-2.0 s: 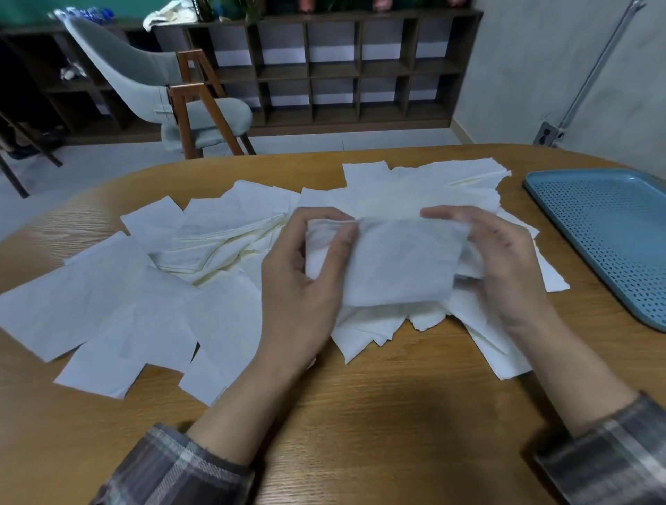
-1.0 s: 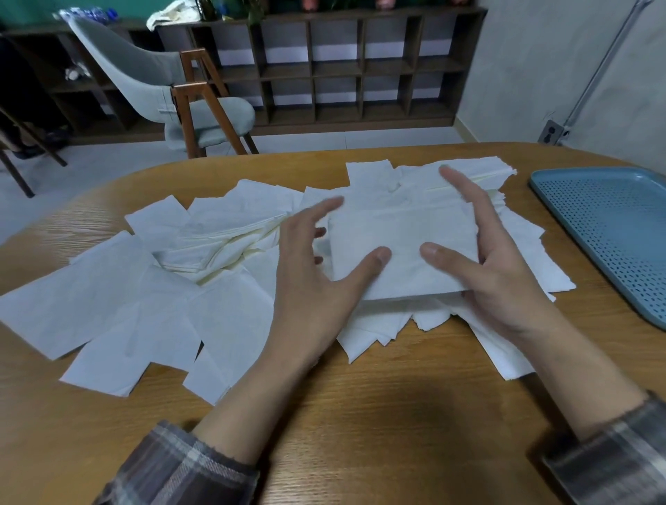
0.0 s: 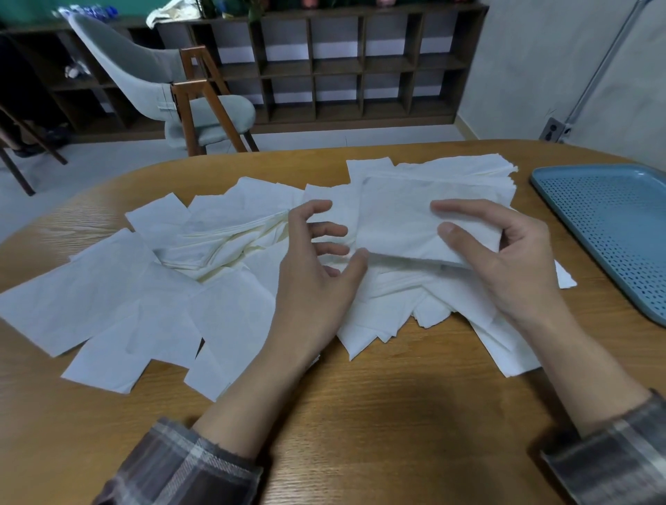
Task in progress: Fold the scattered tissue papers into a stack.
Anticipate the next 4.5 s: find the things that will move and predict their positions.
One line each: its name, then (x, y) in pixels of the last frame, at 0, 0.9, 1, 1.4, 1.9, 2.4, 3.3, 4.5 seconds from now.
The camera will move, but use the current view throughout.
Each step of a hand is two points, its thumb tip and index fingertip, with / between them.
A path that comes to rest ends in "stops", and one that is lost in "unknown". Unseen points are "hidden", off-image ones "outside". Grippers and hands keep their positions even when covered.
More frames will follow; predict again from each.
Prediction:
thick stack of white tissues: (427, 222) (428, 219) (429, 219) (429, 218) (428, 219) (448, 252) (400, 262) (421, 226)
white tissue: (383, 297) (401, 290) (406, 290) (411, 276) (405, 265) (389, 252) (398, 262) hidden
white tissue: hidden hidden hidden hidden (421, 319) (421, 319) (421, 319) (422, 306)
left hand: (366, 247)/(333, 205) (383, 279)/(383, 278) (388, 287)/(387, 284) (387, 278)/(388, 276) (371, 232)/(376, 239) (368, 235)/(339, 198) (362, 219)/(338, 203) (414, 329)/(409, 316)
right hand: (444, 227)/(437, 209) (446, 228)/(437, 213) (446, 228)/(436, 214) (447, 227)/(438, 212) (440, 238)/(415, 228) (433, 236)/(425, 233) (423, 255)/(432, 170) (438, 234)/(427, 217)

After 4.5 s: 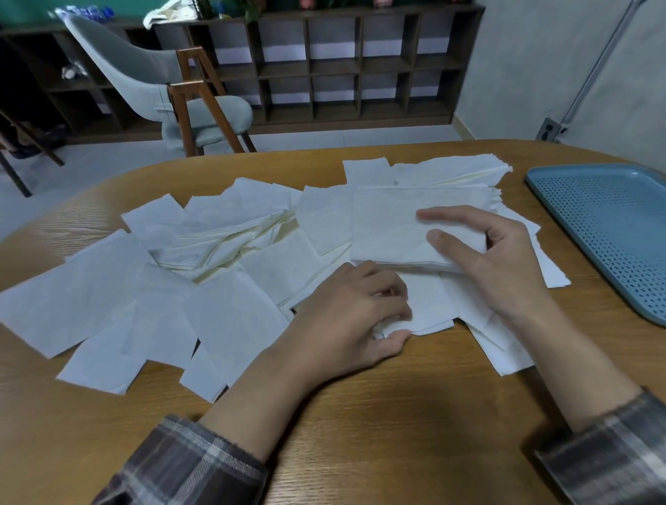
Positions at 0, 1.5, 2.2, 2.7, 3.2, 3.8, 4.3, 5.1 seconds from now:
thick stack of white tissues: (416, 226) (439, 253) (390, 266) (394, 245) (395, 260) (410, 233) (413, 232) (401, 226)
white tissue: (416, 305) (383, 245) (387, 258) hidden hidden hidden hidden hidden
white tissue: hidden (412, 323) (412, 323) (412, 323) (412, 323) (417, 315) (408, 295) (405, 276)
left hand: (409, 329)/(404, 315) (375, 241)/(337, 190) (369, 247)/(354, 214) (376, 233)/(354, 199) (371, 241)/(337, 188) (423, 344)/(407, 315) (400, 298)/(400, 308) (392, 252)/(392, 267)
right hand: (432, 233)/(421, 217) (428, 232)/(425, 232) (407, 256)/(413, 187) (423, 237)/(444, 162) (416, 258)/(405, 238) (429, 238)/(419, 218) (430, 238)/(418, 219) (407, 254)/(415, 250)

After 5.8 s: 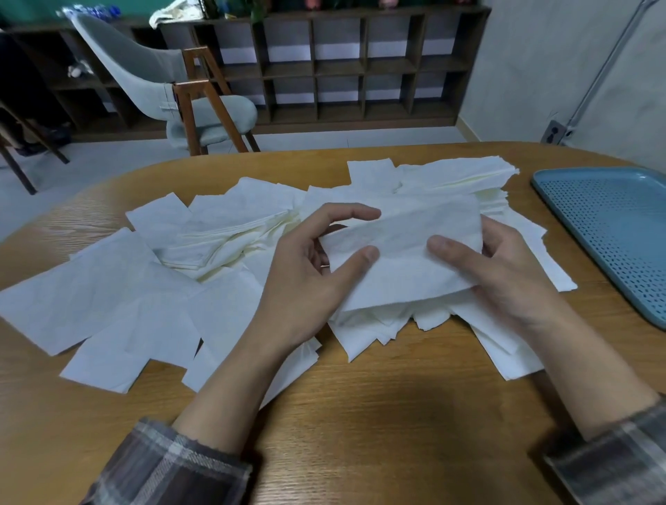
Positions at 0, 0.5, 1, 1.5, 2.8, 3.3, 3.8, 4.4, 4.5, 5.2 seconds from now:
thick stack of white tissues: (408, 260) (399, 262) (408, 238) (397, 246) (415, 222) (403, 256) (398, 250) (396, 263) (396, 264) (465, 248)
white tissue: hidden hidden hidden (384, 307) (396, 275) (390, 251) (398, 252) hidden hidden hidden
left hand: (370, 252)/(372, 223) (370, 248)/(355, 206) (362, 210)/(344, 197) (371, 242)/(346, 197) (353, 252)/(351, 262) (364, 243)/(347, 224) (373, 240)/(338, 212) (377, 245)/(344, 198) (378, 246)/(346, 200) (426, 236)/(458, 217)
right hand: (437, 243)/(422, 220) (422, 252)/(410, 209) (429, 233)/(449, 158) (424, 250)/(407, 234) (441, 235)/(426, 211) (425, 241)/(409, 224) (426, 241)/(424, 182) (402, 262)/(429, 174) (407, 256)/(425, 179) (514, 206)/(527, 145)

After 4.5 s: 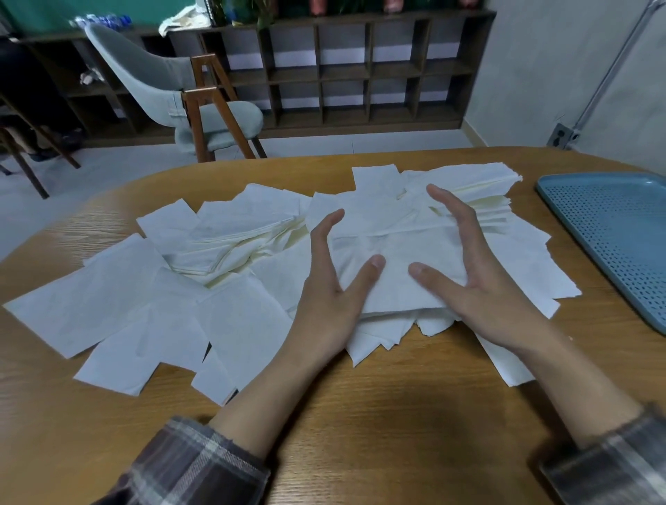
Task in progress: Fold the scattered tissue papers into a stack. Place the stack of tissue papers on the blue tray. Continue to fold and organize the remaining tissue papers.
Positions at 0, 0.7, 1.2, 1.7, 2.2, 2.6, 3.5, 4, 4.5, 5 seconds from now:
thick stack of white tissues: (400, 271) (467, 256) (611, 219) (611, 184) (594, 195) (582, 201) (604, 193) stops
left hand: (382, 254)/(350, 208) (428, 245)/(459, 228) (621, 212)/(609, 174) (598, 185)/(584, 159) (583, 183)/(569, 164) (584, 201)/(571, 178) (547, 188)/(533, 146) (377, 285)/(365, 248) (357, 269)/(358, 268) (350, 262)/(357, 261)
right hand: (410, 264)/(428, 189) (515, 216)/(527, 156) outside (653, 186)/(651, 152) (638, 184)/(633, 158) (611, 195)/(607, 174) (540, 192)/(543, 160) (407, 252)/(399, 236) (382, 276)/(376, 257) (400, 239)/(397, 239)

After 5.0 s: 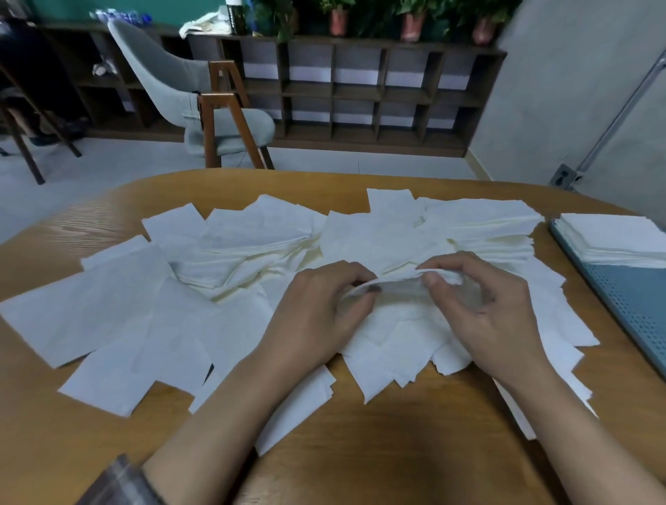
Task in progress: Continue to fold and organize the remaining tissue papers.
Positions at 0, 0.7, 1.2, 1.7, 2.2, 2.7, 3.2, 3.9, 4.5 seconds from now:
thin stack of white tissues: (411, 283) (433, 269) (435, 261) (433, 260) (424, 296) (411, 296) (411, 282) (413, 275) (410, 295)
white tissue: hidden (400, 336) (405, 330) (400, 318) (408, 283) (408, 292) hidden hidden hidden
white tissue: hidden hidden hidden hidden hidden hidden (405, 349) (402, 343) (394, 284)
left hand: (369, 290)/(376, 289) (393, 313)/(368, 286) (387, 312)/(387, 312) (372, 303)/(383, 311) (358, 268)/(363, 267) (375, 273)/(368, 255) (399, 313)/(386, 272) (397, 313)/(404, 325) (349, 253)/(346, 246)
right hand: (425, 272)/(421, 271) (441, 273)/(429, 258) (449, 269)/(435, 247) (457, 267)/(436, 244) (424, 275)/(415, 269) (427, 280)/(417, 270) (431, 280)/(416, 269) (441, 277)/(420, 264) (425, 279)/(415, 268)

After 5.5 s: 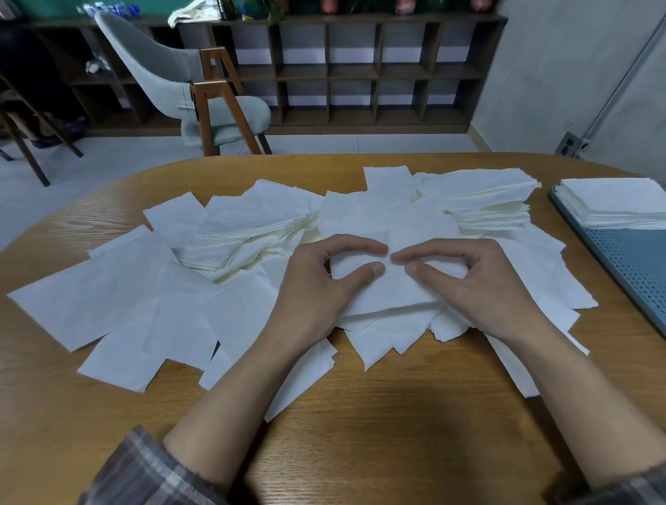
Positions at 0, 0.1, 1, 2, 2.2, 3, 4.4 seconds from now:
thin stack of white tissues: (395, 276) (397, 276) (421, 242) (414, 250) (413, 252) (411, 273) (403, 271)
white tissue: (395, 328) (395, 328) (398, 285) hidden hidden hidden hidden
white tissue: hidden hidden hidden (389, 335) (395, 321) (394, 276) (400, 271)
left hand: (380, 262)/(384, 249) (381, 265)/(382, 247) (389, 275)/(394, 280) (414, 304)/(397, 284) (410, 344)/(402, 324) (356, 249)/(371, 256) (374, 248)/(378, 226)
right hand: (409, 264)/(397, 258) (412, 262)/(400, 256) (442, 241)/(423, 234) (437, 246)/(419, 240) (438, 251)/(414, 252) (421, 278)/(403, 241) (415, 251)/(433, 181)

